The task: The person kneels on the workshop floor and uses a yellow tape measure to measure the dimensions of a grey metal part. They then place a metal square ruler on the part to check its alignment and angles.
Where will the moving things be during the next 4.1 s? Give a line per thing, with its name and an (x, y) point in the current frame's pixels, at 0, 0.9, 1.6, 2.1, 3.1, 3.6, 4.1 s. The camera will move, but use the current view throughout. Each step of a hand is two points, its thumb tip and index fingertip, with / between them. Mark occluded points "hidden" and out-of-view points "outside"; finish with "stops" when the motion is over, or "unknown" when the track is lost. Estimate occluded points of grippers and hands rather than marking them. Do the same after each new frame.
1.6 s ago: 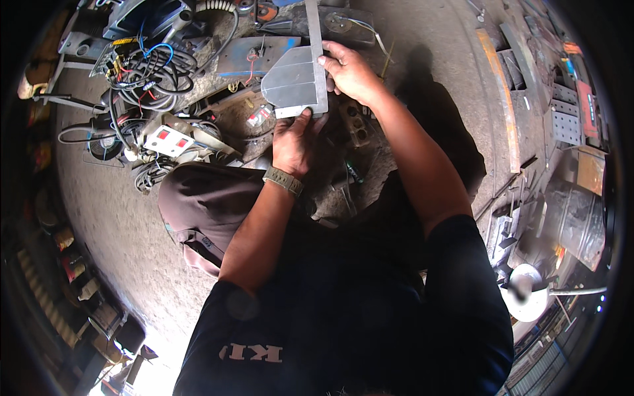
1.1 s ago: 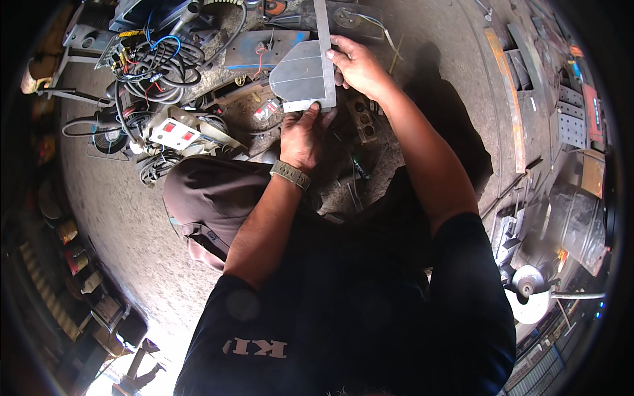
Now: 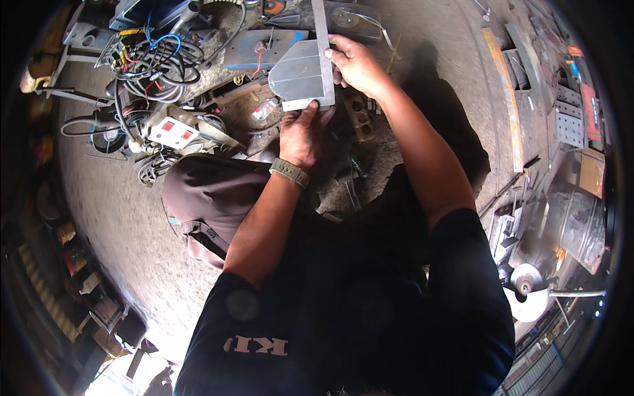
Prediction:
grey metal plate: (298, 72) (298, 73) (299, 72) (304, 70) (313, 75) stops
L-shaped metal square ruler: (325, 59) (325, 60) (327, 59) (331, 60) (340, 66) (339, 62) (339, 60)
small white chalk piece: hidden hidden (355, 51) (346, 67) (342, 57) (337, 56) (336, 59)
left hand: (315, 104)/(310, 91) (314, 103)/(310, 90) (314, 101)/(312, 92) (319, 99)/(318, 95) (327, 105)/(325, 101) (326, 99)/(325, 101) (328, 100)/(326, 95)
right hand: (325, 53)/(319, 43) (325, 52)/(320, 42) (345, 53)/(345, 48) (348, 65)/(345, 57) (344, 64)/(348, 55) (340, 66)/(342, 56) (339, 70)/(343, 61)

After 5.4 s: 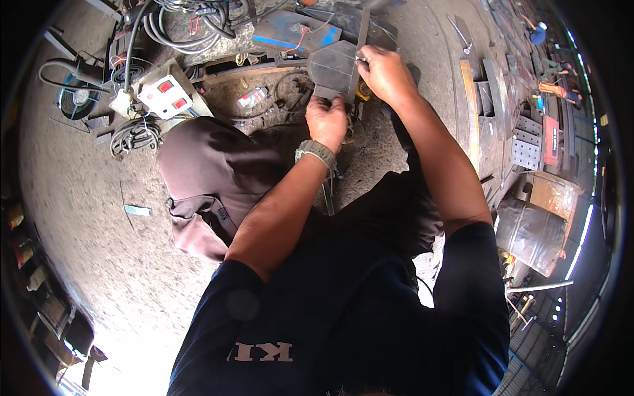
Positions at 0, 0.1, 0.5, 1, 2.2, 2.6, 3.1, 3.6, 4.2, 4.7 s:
L-shaped metal square ruler: (358, 61) (358, 61) (358, 60) (359, 61) (358, 62) (356, 60) (354, 62) (351, 63) (388, 74) (375, 77)
small white chalk piece: (360, 60) (359, 60) (356, 65) (350, 94) (348, 89) (347, 83) (378, 49) hidden hidden hidden
left hand: (341, 95)/(337, 93) (342, 95)/(338, 91) (340, 95)/(337, 91) (341, 96)/(337, 89) (340, 95)/(336, 89) (338, 96)/(335, 90) (335, 96)/(331, 89) (333, 98)/(328, 87) (317, 89)/(326, 83) (335, 95)/(332, 85)
right hand: (359, 64)/(363, 55) (359, 63)/(363, 56) (357, 67)/(360, 60) (351, 97)/(355, 90) (351, 81)/(353, 77) (349, 76)/(353, 72) (389, 45)/(380, 43) (351, 70)/(351, 71) (390, 77)/(387, 76) (378, 83)/(375, 84)

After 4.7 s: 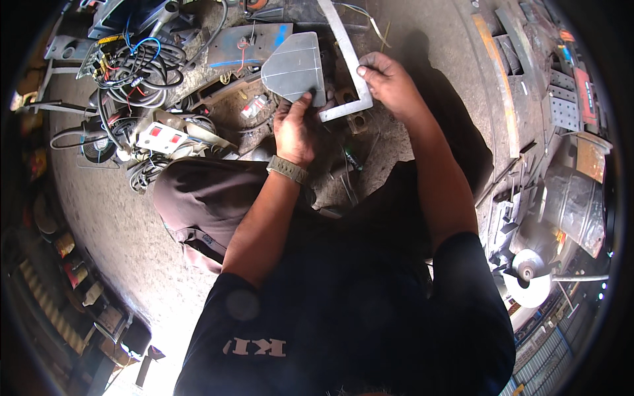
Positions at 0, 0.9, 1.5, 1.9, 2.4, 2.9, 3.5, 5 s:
L-shaped metal square ruler: (353, 61) (342, 61) (343, 61) (341, 59) (340, 57) (341, 56) (340, 55) (321, 50)
left hand: (308, 96)/(306, 84) (321, 103)/(310, 82) (320, 103)/(310, 83) (320, 103)/(309, 82) (320, 103)/(310, 83) (320, 103)/(310, 83) (319, 103)/(309, 84) (307, 97)/(306, 86)
right hand: (357, 67)/(355, 68) (337, 107)/(322, 79) (352, 106)/(320, 78) (349, 95)/(318, 73) (355, 76)/(323, 59) (358, 73)/(323, 64) (348, 68)/(317, 55) (323, 69)/(323, 67)

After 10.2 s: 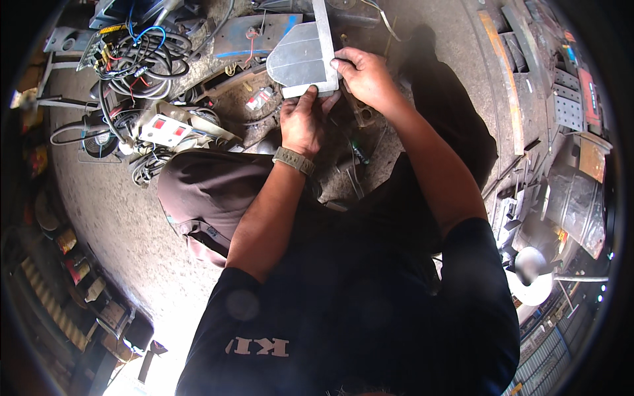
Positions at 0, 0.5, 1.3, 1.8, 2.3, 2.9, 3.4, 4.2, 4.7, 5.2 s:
small white chalk piece: hidden (365, 72) (363, 69) (346, 66) (332, 48) (326, 40) (326, 44) (329, 79) (331, 78) (371, 84)
left hand: (312, 88)/(316, 81) (312, 85)/(312, 75) (312, 82)/(313, 74) (315, 82)/(316, 77) (319, 80)/(318, 78) (322, 81)/(317, 77) (323, 81)/(317, 79) (323, 85)/(318, 80) (323, 83)/(317, 78) (313, 84)/(313, 76)
right hand: (333, 62)/(334, 56) (371, 62)/(357, 52) (376, 70)/(366, 63) (356, 69)/(351, 64) (332, 58)/(341, 52) (326, 49)/(332, 41) (328, 54)/(335, 47) (334, 88)/(337, 81) (332, 83)/(336, 75) (378, 76)/(374, 74)

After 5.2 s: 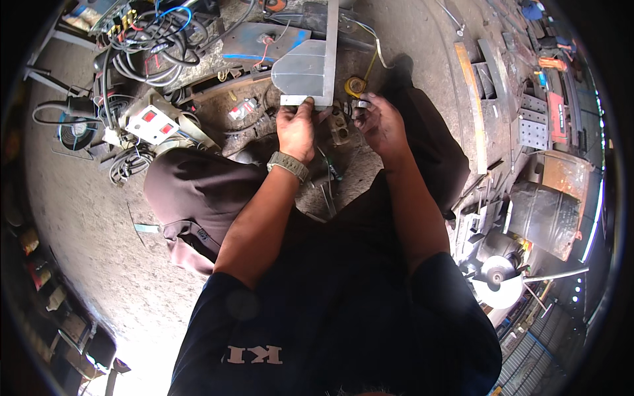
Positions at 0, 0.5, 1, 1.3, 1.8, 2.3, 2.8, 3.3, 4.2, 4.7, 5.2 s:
grey metal plate: (301, 69) (297, 70) (299, 74) (300, 72) (297, 75) (299, 77) (300, 78) (303, 77) (298, 80) (292, 78) (287, 77)
L-shaped metal square ruler: (330, 59) (327, 62) (400, 52) (429, 58) (414, 66) (400, 64) (378, 68) (338, 78) (357, 66) (355, 66) (347, 68)
small white chalk piece: (361, 104) (379, 99) (400, 93) (401, 99) (402, 109) (391, 113) (380, 117) (352, 128) (368, 119) hidden hidden
left hand: (309, 98)/(309, 91) (305, 100)/(305, 94) (283, 94)/(296, 82) (302, 99)/(301, 83) (278, 88)/(296, 80) (268, 85)/(294, 74) (269, 87)/(295, 74) (271, 85)/(298, 74) (279, 93)/(285, 85) (258, 89)/(270, 84) (258, 85)/(268, 75)
right hand: (368, 97)/(364, 95) (323, 88)/(324, 91) (403, 73)/(400, 63) (430, 80)/(423, 68) (408, 91)/(404, 80) (400, 93)/(391, 81) (380, 98)/(375, 91) (346, 110)/(343, 106) (365, 96)/(361, 88) (361, 98)/(357, 91) (350, 100)/(347, 94)

